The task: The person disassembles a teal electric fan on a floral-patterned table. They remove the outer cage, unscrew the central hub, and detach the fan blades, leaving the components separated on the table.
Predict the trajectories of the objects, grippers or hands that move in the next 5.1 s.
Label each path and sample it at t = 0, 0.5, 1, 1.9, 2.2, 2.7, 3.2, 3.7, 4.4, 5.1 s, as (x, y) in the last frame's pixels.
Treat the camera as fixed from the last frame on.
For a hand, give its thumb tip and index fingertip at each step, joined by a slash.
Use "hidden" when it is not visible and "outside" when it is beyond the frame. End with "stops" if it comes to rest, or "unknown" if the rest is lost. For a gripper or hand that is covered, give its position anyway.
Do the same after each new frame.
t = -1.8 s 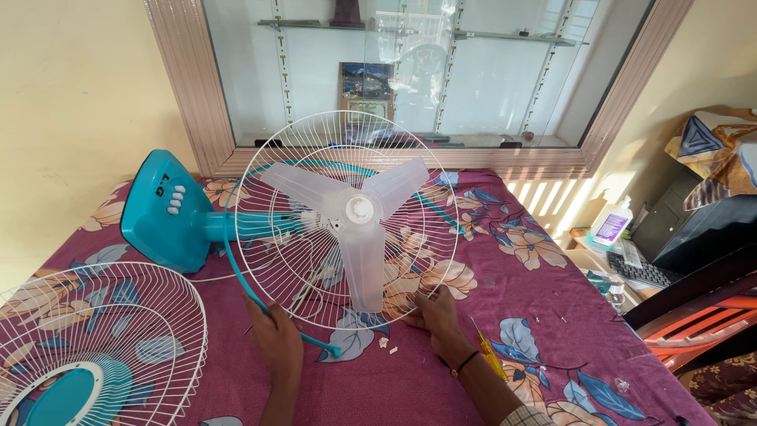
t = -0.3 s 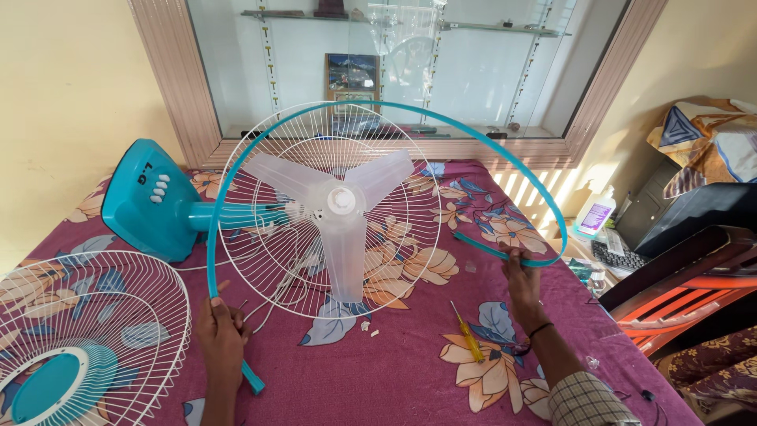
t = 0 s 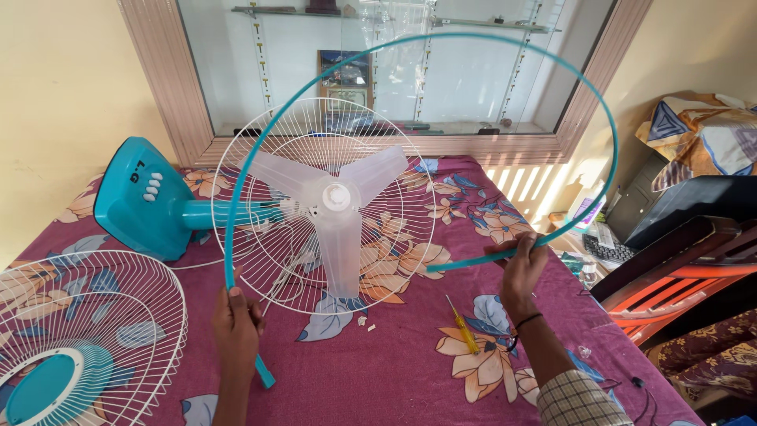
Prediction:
teal plastic fan guard ring: (414, 183) (370, 239) (324, 253) (331, 243) (330, 245) (335, 239) (338, 232) (335, 221) (330, 230) (331, 229)
yellow-handled screwdriver: (464, 328) (464, 328) (464, 328) (464, 328) (464, 328) (464, 328) (464, 328) (458, 323) (450, 317) (340, 368)
left hand: (236, 288)/(245, 271) (270, 300)/(271, 296) (272, 313)/(254, 306) (293, 321)/(247, 291) (313, 334)/(304, 305) (349, 345)/(348, 336) (352, 358)/(347, 345) (338, 339)/(338, 330) (299, 320)/(311, 333) (287, 317)/(307, 333)
right hand: (532, 235)/(517, 242) (461, 266)/(451, 272) (405, 306)/(403, 311) (424, 297)/(419, 299) (419, 298)/(417, 302) (424, 296)/(421, 297) (431, 290)/(426, 291) (432, 299)/(430, 297) (452, 327)/(456, 317) (350, 366)/(337, 362)

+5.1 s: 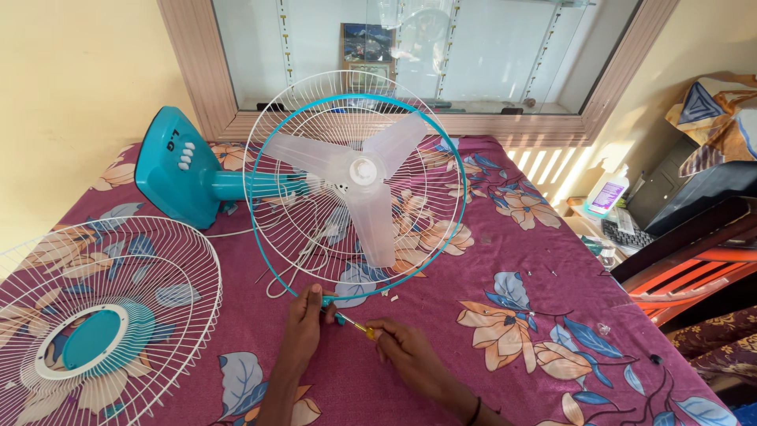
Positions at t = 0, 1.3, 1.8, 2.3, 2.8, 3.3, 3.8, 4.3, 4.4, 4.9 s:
yellow-handled screwdriver: (368, 333) (359, 322) (357, 319) (358, 318) (358, 319) (360, 317) (362, 316) (374, 312) stops
left hand: (316, 284)/(334, 300) (324, 284)/(340, 302) (323, 284)/(340, 302) (323, 284)/(341, 303) (323, 284)/(340, 302) (323, 283)/(341, 305) (327, 285)/(345, 304) stops
right hand: (377, 331)/(364, 327) (371, 318)/(357, 336) (368, 317)/(371, 340) (370, 318)/(373, 341) (370, 318)/(377, 340) (370, 318)/(372, 325) (371, 316)/(372, 328) (377, 319)/(382, 306) (378, 319)/(382, 307) (378, 324)/(380, 314)

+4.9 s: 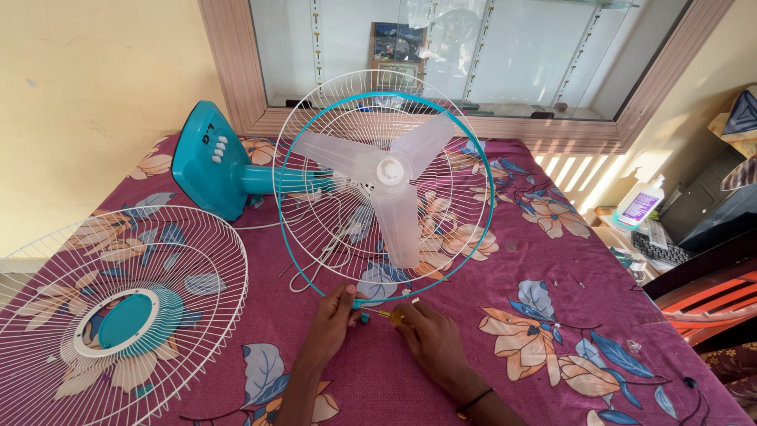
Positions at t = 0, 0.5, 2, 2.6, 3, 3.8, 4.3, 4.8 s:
yellow-handled screwdriver: (393, 316) (390, 313) (387, 312) (391, 311) (394, 310) (398, 311) (402, 310) (408, 311)
right hand: (398, 326)/(400, 317) (399, 319)/(400, 303) (404, 319)/(401, 303) (405, 318)/(401, 303) (406, 317)/(401, 301) (408, 319)/(404, 303) (410, 320)/(406, 301) (416, 322)/(412, 302)

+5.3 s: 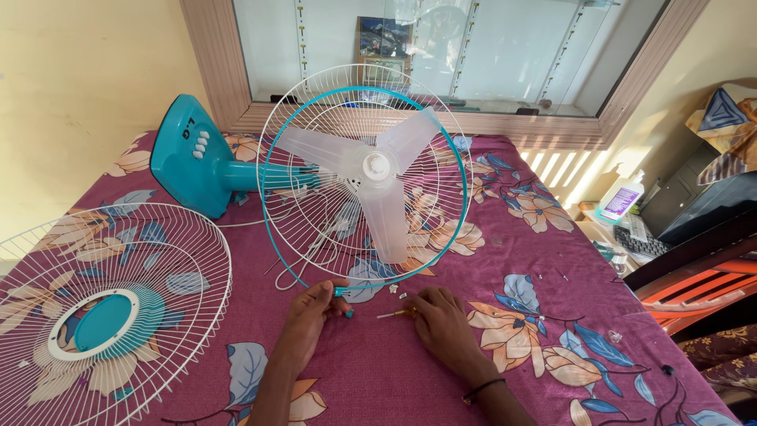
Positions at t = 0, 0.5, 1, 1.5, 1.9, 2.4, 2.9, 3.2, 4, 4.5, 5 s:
small metal screw: hidden hidden hidden hidden (390, 301) (395, 300) (413, 297) (429, 296) (493, 289) (474, 300) hidden
left hand: (329, 284)/(349, 287) (346, 294)/(363, 288) (358, 300)/(372, 294) (366, 306)/(382, 302) (365, 303)/(374, 299) (351, 294)/(361, 285) (364, 306)/(365, 295) (371, 306)/(370, 296) (360, 296)/(355, 283) (357, 297)/(352, 285) (376, 307)/(374, 298)
right hand: (416, 314)/(408, 305) (394, 315)/(387, 303) (388, 308)/(377, 306) (388, 307)/(384, 312) (401, 301)/(396, 306) (408, 299)/(405, 300) (421, 307)/(421, 305) (437, 304)/(435, 298) (495, 302)/(500, 297) (473, 301)/(476, 299) (419, 290)/(407, 295)

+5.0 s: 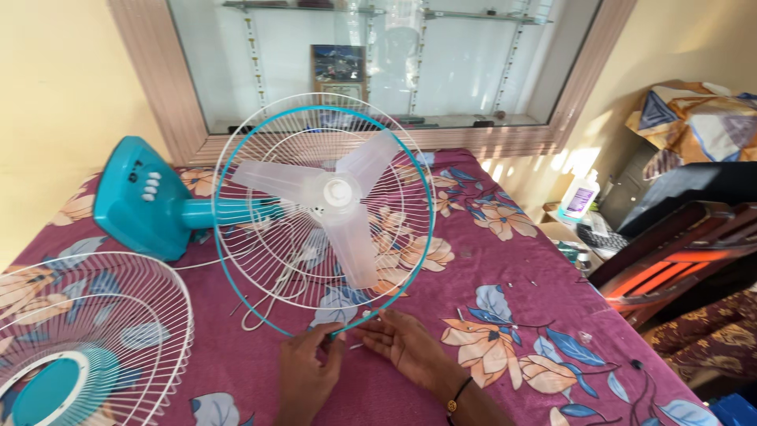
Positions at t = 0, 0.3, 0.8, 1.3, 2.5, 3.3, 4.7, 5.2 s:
teal plastic fan guard ring: (323, 221) (322, 222) (325, 236) (344, 232) (166, 250) (242, 228) (504, 280) (460, 255)
left hand: (342, 335)/(340, 325) (350, 341)/(345, 334) (262, 325)/(209, 323) (274, 322)/(249, 316) (207, 380)/(199, 386) (230, 373)/(219, 362) (441, 309)/(402, 287) (444, 315)/(435, 295)
right hand: (386, 311)/(375, 317) (383, 310)/(372, 311) (393, 305)/(385, 307) (397, 305)/(390, 302) (377, 319)/(369, 297) (414, 305)/(419, 290) (519, 333)/(557, 321) (499, 312)/(522, 301)

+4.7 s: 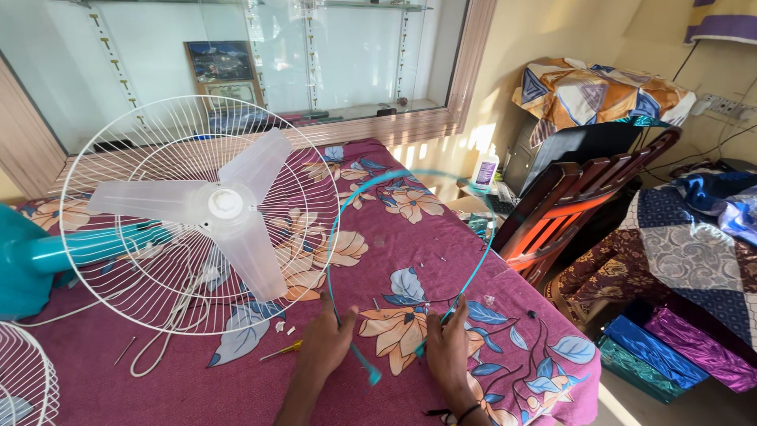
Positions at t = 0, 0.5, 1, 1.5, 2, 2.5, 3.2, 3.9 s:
teal plastic fan guard ring: (410, 266) (368, 249) (360, 243) (355, 237) (358, 223) (349, 211) (341, 222) (341, 222)
yellow-handled screwdriver: (290, 348) (290, 348) (290, 348) (290, 348) (290, 348) (290, 348) (290, 348) (343, 309)
left hand: (358, 306)/(319, 291) (360, 312)/(351, 292) (358, 317)/(361, 294) (361, 317)/(369, 297) (350, 304)/(356, 288) (278, 298)/(275, 283) (158, 331)/(119, 328) (159, 344)/(128, 338)
right hand: (432, 314)/(465, 295) (415, 297)/(437, 282) (405, 283)/(404, 279) (385, 307)/(386, 290) (399, 271)/(397, 260) (391, 264)/(385, 252) (346, 286)/(344, 278) (345, 312)/(343, 306)

